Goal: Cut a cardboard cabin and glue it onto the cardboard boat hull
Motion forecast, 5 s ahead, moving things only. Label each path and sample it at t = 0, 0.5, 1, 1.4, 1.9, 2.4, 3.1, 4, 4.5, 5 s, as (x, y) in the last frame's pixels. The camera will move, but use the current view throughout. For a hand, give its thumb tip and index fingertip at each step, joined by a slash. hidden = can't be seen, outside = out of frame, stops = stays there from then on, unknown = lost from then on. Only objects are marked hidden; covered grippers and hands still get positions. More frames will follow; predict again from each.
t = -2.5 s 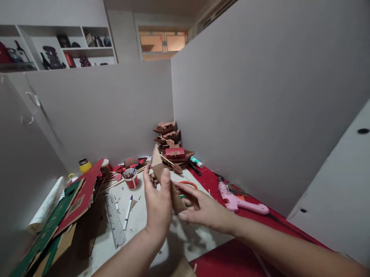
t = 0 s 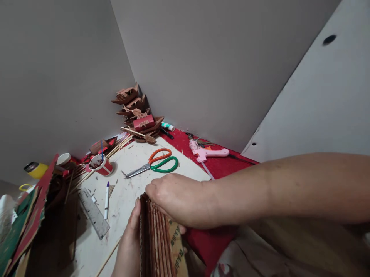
cardboard boat hull: (160, 242) (153, 235) (141, 219) (133, 209) (140, 184) (137, 192) (142, 192) stops
brown cardboard piece with a hole: (172, 257) (172, 257) (172, 257) (172, 257) (172, 257) (172, 257) (172, 257) (172, 257) (174, 261) (191, 259)
right hand: (169, 215)/(154, 202) (150, 191)/(141, 181) (150, 181)/(145, 172) (144, 214)/(141, 185) (153, 208)/(139, 198) (157, 203)/(142, 177) (167, 170)/(168, 167) (181, 231)/(168, 210) (196, 259)/(164, 206) (218, 238)/(200, 240)

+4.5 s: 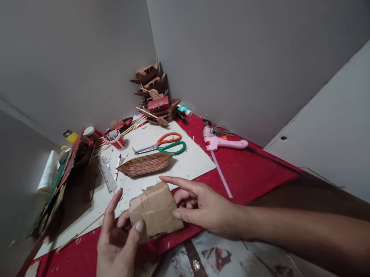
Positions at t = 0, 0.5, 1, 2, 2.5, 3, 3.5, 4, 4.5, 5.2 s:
brown cardboard piece with a hole: (155, 212) (164, 210) (187, 225) (175, 210) (176, 205) (161, 189) (159, 188) (160, 191) (162, 196) (160, 203)
left hand: (143, 217)/(119, 191) (141, 208)/(135, 201) unknown
right hand: (172, 215)/(159, 177) (193, 204)/(171, 196) (173, 206)/(175, 208) (177, 191)/(163, 184) (168, 200)/(160, 192) (184, 175)/(162, 163) (172, 205)/(161, 173) (170, 199)/(165, 188) (172, 205)/(166, 194) (171, 211)/(178, 207)

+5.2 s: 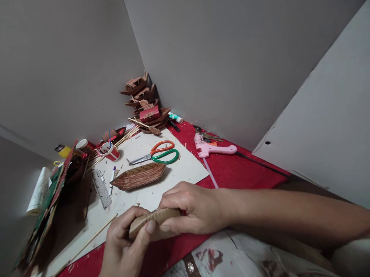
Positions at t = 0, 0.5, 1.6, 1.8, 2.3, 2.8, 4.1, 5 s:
brown cardboard piece with a hole: (153, 222) (156, 226) (134, 191) (125, 197) (107, 191) (94, 183) (87, 197) (103, 197)
scissors with orange and green handles: (153, 155) (153, 155) (153, 155) (153, 155) (153, 155) (151, 158) (165, 202) (183, 206)
left hand: (153, 220)/(151, 228) (151, 220)/(152, 229) (128, 196)/(127, 179) (115, 196)/(115, 179) (109, 203)/(114, 187) (98, 189)/(98, 182) (96, 198)/(96, 192) (94, 197)/(94, 190)
right hand: (164, 231)/(171, 225) (167, 227)/(183, 224) (136, 183)/(130, 167) (131, 178)/(129, 175) (111, 199)/(122, 188) (170, 155)/(163, 153) (165, 239)/(176, 212) (186, 229)/(187, 208)

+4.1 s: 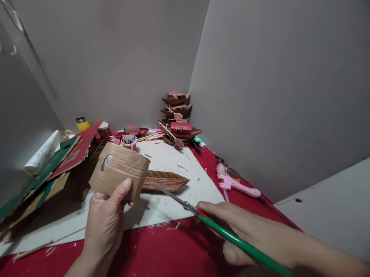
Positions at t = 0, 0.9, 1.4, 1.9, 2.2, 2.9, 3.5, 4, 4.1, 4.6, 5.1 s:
brown cardboard piece with a hole: (120, 172) (134, 180) (155, 196) (191, 211) (186, 225) (193, 242) (201, 242) (193, 243) (194, 249) (199, 254) (211, 263)
scissors with orange and green handles: (199, 213) (201, 226) (214, 244) stops
left hand: (132, 178)/(128, 172) (126, 176)/(129, 169) (150, 191)/(153, 182) (146, 188)/(148, 190) (157, 194)/(155, 206) (168, 203)/(164, 210) (176, 227)/(177, 225) (173, 226)/(185, 220) (174, 227)/(185, 223) (176, 224)/(169, 221) (184, 228)/(181, 257)
right hand: (219, 254)/(206, 230) (208, 254)/(206, 230) (197, 208)/(188, 188) (188, 191)/(180, 193) (182, 201)/(162, 188) (176, 208)/(166, 201) (196, 228)/(174, 210) (180, 228)/(181, 230) (181, 230)/(181, 232) (181, 228)/(183, 233) (184, 239)/(194, 240)

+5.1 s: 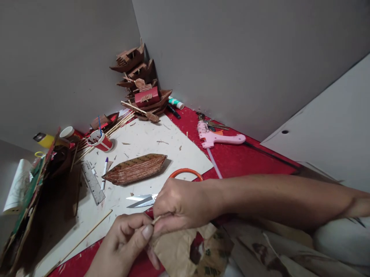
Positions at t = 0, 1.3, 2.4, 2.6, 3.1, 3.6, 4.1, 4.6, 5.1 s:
brown cardboard piece with a hole: (185, 249) (167, 232) (114, 227) (110, 222) (117, 251) (130, 266) (146, 244) (157, 241) (161, 239)
scissors with orange and green handles: (179, 178) (179, 178) (165, 204) (165, 201) (180, 181) stops
left hand: (153, 226)/(158, 252) (134, 213)/(137, 223) (76, 221)/(80, 204) (74, 219)/(81, 199) (99, 220)/(108, 206) (107, 235)/(110, 219) (131, 231)/(130, 218) (139, 225)/(141, 208) (138, 215)/(145, 224)
right hand: (155, 237)/(170, 229) (150, 206)/(157, 210) (188, 206)/(178, 202) (185, 201)/(175, 194) (135, 228)/(113, 217) (143, 209)/(128, 222) (140, 239)/(143, 226) (149, 225)/(164, 221) (150, 220)/(166, 217)

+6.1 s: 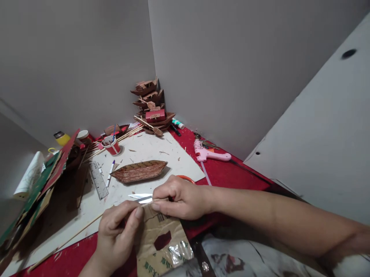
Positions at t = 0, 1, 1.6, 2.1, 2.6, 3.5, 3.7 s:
brown cardboard piece with a hole: (160, 236) (119, 213) (133, 237) (125, 177) (97, 166) (116, 165) (115, 165)
scissors with orange and green handles: (147, 198) (174, 201) (177, 178) (171, 150) (187, 187) (178, 193) (177, 193)
left hand: (141, 209)/(143, 216) (108, 193)/(109, 196) (138, 209)/(135, 216) (143, 198)/(144, 189) (121, 172)/(126, 177) (135, 178)/(139, 193) (135, 178)/(139, 189)
right hand: (153, 208)/(171, 210) (189, 208)/(182, 200) (170, 222)/(166, 193) (146, 169)/(157, 164) (193, 214)/(183, 201) (174, 226)/(178, 206) (173, 223)/(179, 206)

